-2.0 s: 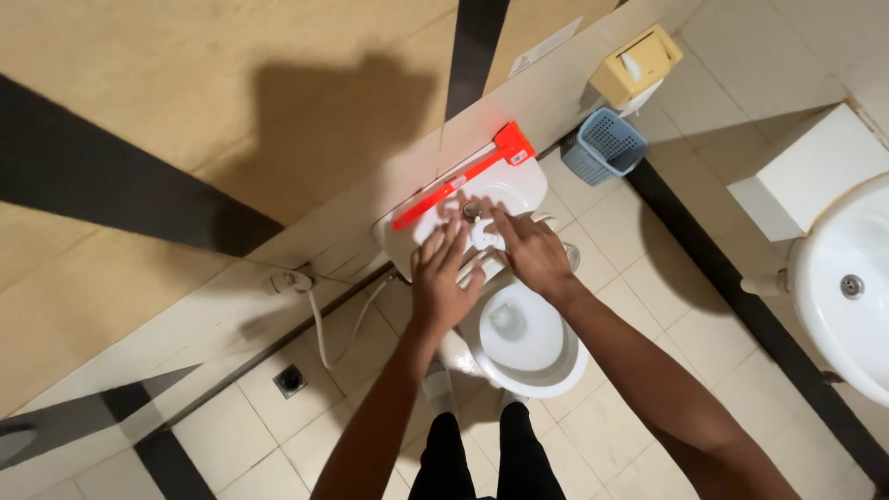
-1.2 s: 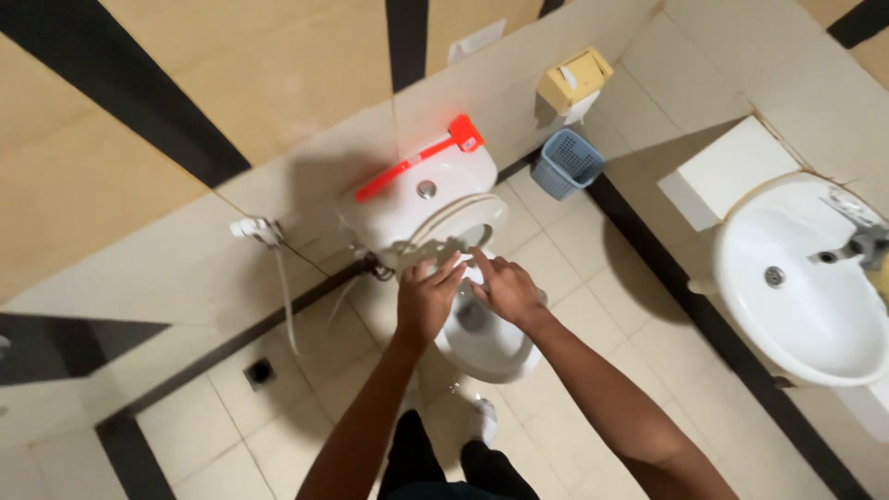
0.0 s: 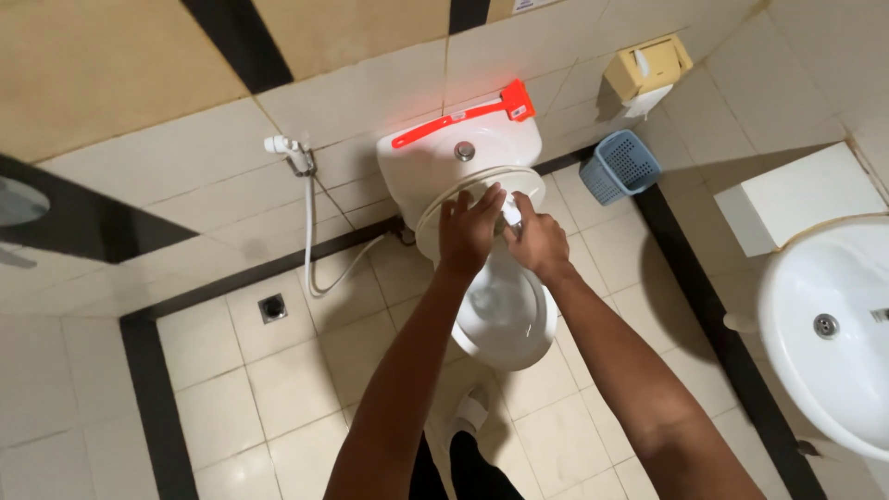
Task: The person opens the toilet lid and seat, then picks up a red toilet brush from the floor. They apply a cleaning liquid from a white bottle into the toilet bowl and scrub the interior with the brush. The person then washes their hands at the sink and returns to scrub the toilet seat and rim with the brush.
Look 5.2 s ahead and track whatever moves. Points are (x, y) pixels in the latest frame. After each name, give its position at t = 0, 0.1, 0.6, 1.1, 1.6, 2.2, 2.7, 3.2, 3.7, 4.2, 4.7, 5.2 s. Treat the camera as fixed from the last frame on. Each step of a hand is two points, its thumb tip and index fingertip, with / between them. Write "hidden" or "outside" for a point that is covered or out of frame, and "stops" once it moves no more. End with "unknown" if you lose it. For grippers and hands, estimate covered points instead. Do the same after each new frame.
small spray bottle with white nozzle: (511, 215) (514, 213) (487, 206) (446, 218) (420, 228) (440, 256) (467, 272) (460, 277) (479, 268) (502, 263) (511, 271) (508, 284)
left hand: (493, 217)/(502, 194) (492, 212)/(501, 189) (468, 208)/(475, 186) (426, 225)/(431, 200) (409, 235)/(403, 214) (420, 260)/(428, 238) (445, 278)/(455, 264) (440, 285)/(450, 266) (456, 281)/(458, 257) (487, 283)/(488, 263) (497, 294)/(498, 274) (494, 307)/(497, 287)
right hand: (508, 232)/(517, 198) (509, 229)/(518, 201) (486, 224)/(489, 185) (448, 234)/(450, 201) (422, 244)/(418, 210) (440, 274)/(433, 230) (467, 293)/(458, 243) (458, 291)/(458, 257) (473, 279)/(479, 247) (494, 274)/(500, 240) (499, 277)/(509, 260) (496, 294)/(512, 266)

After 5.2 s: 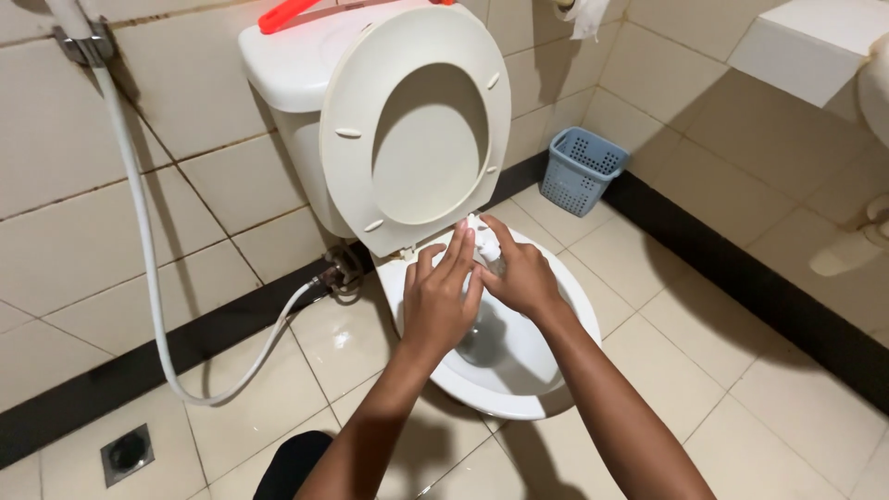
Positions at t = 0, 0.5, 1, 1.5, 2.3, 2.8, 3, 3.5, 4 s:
small spray bottle with white nozzle: (488, 246) (482, 255) (463, 275) (453, 292) (402, 289) (394, 281) (395, 274) (395, 274) (421, 250)
left hand: (476, 273)/(468, 230) (472, 282)/(465, 239) (453, 302)/(443, 260) (441, 320)/(432, 281) (392, 325)/(377, 286) (387, 322)/(369, 282) (387, 317)/(371, 277) (388, 317)/(369, 275) (416, 292)/(400, 246)
right hand: (475, 270)/(482, 214) (474, 268)/(482, 233) (456, 292)/(461, 252) (456, 311)/(454, 281) (402, 308)/(391, 267) (396, 299)/(384, 257) (393, 289)/(382, 237) (395, 286)/(395, 260) (409, 271)/(411, 215)

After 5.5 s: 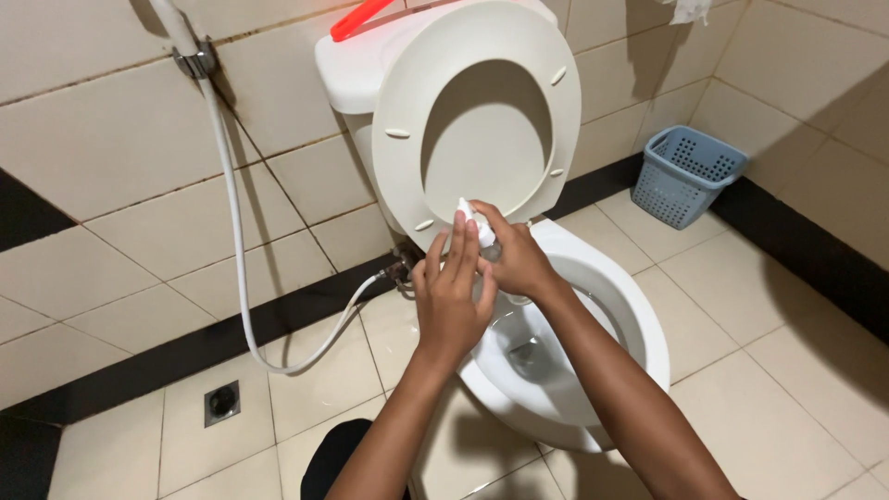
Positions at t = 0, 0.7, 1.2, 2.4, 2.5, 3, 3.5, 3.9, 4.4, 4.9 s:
small spray bottle with white nozzle: (483, 233) (489, 249) (491, 259) (500, 233) (497, 238) (497, 290) (482, 313) (474, 321) (461, 330) (457, 337)
left hand: (486, 271)/(472, 224) (488, 284)/(471, 239) (488, 293)/(472, 247) (491, 258)/(483, 215) (487, 265)/(480, 222) (490, 317)/(478, 273) (474, 343)/(463, 299) (462, 353)/(451, 308) (441, 367)/(434, 321) (438, 376)/(431, 335)
right hand: (469, 257)/(470, 204) (478, 271)/(481, 220) (485, 278)/(491, 257) (482, 245)/(502, 214) (480, 254)/(500, 218) (492, 309)/(503, 280) (478, 333)/(487, 292) (470, 340)/(479, 316) (456, 351)/(458, 311) (459, 360)/(455, 328)

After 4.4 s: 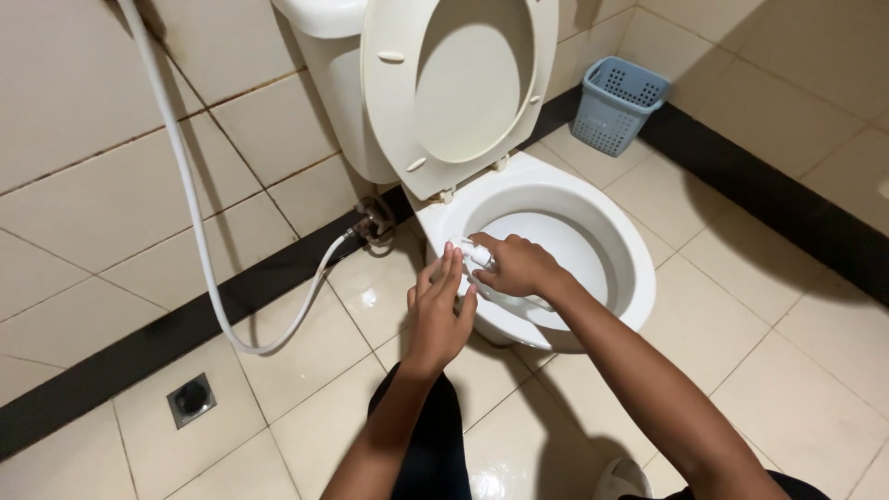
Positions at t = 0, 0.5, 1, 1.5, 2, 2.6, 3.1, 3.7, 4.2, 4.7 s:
small spray bottle with white nozzle: (479, 257) (476, 265) (495, 254) (540, 256) (567, 264) (594, 280) (609, 299) (622, 308) (636, 317) (644, 345)
left hand: (474, 292)/(458, 250) (471, 302)/(457, 265) (493, 290)/(477, 249) (532, 292)/(521, 246) (557, 298)/(551, 251) (583, 314)/(578, 268) (598, 332)/(597, 286) (611, 340)/(608, 292) (627, 350)/(628, 301) (631, 382)/(630, 332)
right hand: (480, 277)/(471, 240) (484, 285)/(471, 257) (495, 277)/(492, 236) (548, 279)/(548, 254) (562, 286)/(570, 243) (595, 302)/(603, 273) (609, 321)/(619, 288) (622, 330)/(631, 290) (644, 343)/(644, 313) (643, 367)/(645, 322)

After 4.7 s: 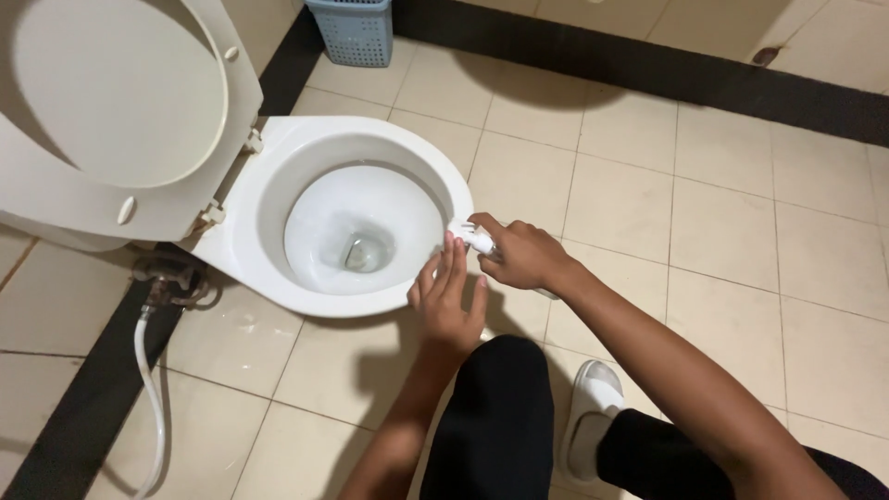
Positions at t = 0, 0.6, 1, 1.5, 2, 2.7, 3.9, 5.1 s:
small spray bottle with white nozzle: (479, 242) (494, 256) (483, 248) (487, 222) (470, 191) (465, 223) (383, 327) (348, 295)
left hand: (482, 283)/(459, 240) (500, 302)/(474, 257) (489, 290)/(463, 247) (492, 264)/(467, 225) (484, 229)/(453, 194) (487, 264)/(451, 230) (416, 362)/(360, 342) (381, 329)/(317, 307)
right hand: (487, 262)/(471, 220) (505, 274)/(488, 243) (493, 263)/(476, 229) (493, 241)/(479, 215) (482, 207)/(472, 191) (475, 238)/(458, 214) (396, 349)/(368, 312) (367, 319)/(352, 288)

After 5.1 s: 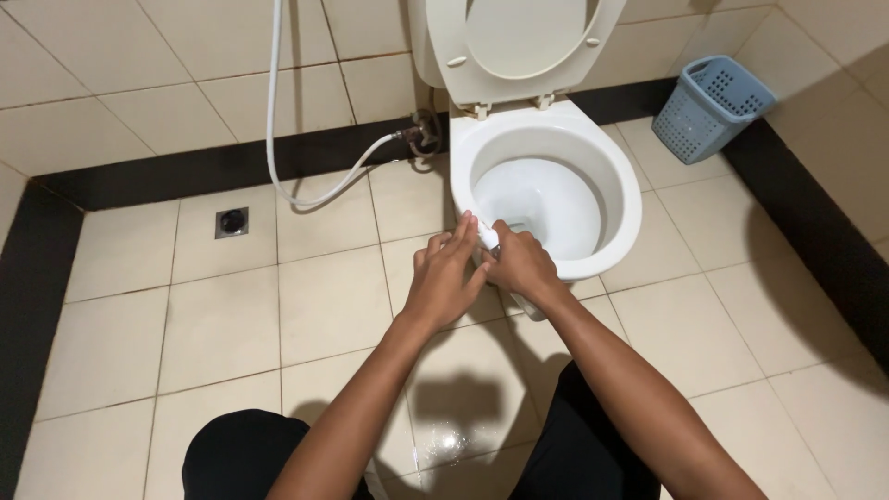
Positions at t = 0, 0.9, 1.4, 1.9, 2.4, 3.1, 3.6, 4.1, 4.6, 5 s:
small spray bottle with white nozzle: (489, 239) (549, 259) (588, 276) (584, 285) (525, 286) (463, 243) (469, 215) (503, 219) (541, 239) (587, 247)
left hand: (484, 270)/(471, 219) (538, 294)/(537, 241) (570, 311)/(576, 258) (566, 321)/(571, 270) (514, 318)/(515, 269) (460, 276)/(447, 223) (465, 253)/(450, 198) (496, 257)/(488, 201) (527, 273)/(526, 219) (568, 282)/(575, 231)
right hand: (482, 261)/(495, 239) (540, 275)/(555, 260) (578, 291)/(593, 259) (575, 303)/(591, 272) (516, 300)/(529, 278) (457, 262)/(470, 240) (467, 241)/(475, 196) (502, 243)/(515, 216) (538, 257)/(550, 234) (577, 266)/(599, 235)

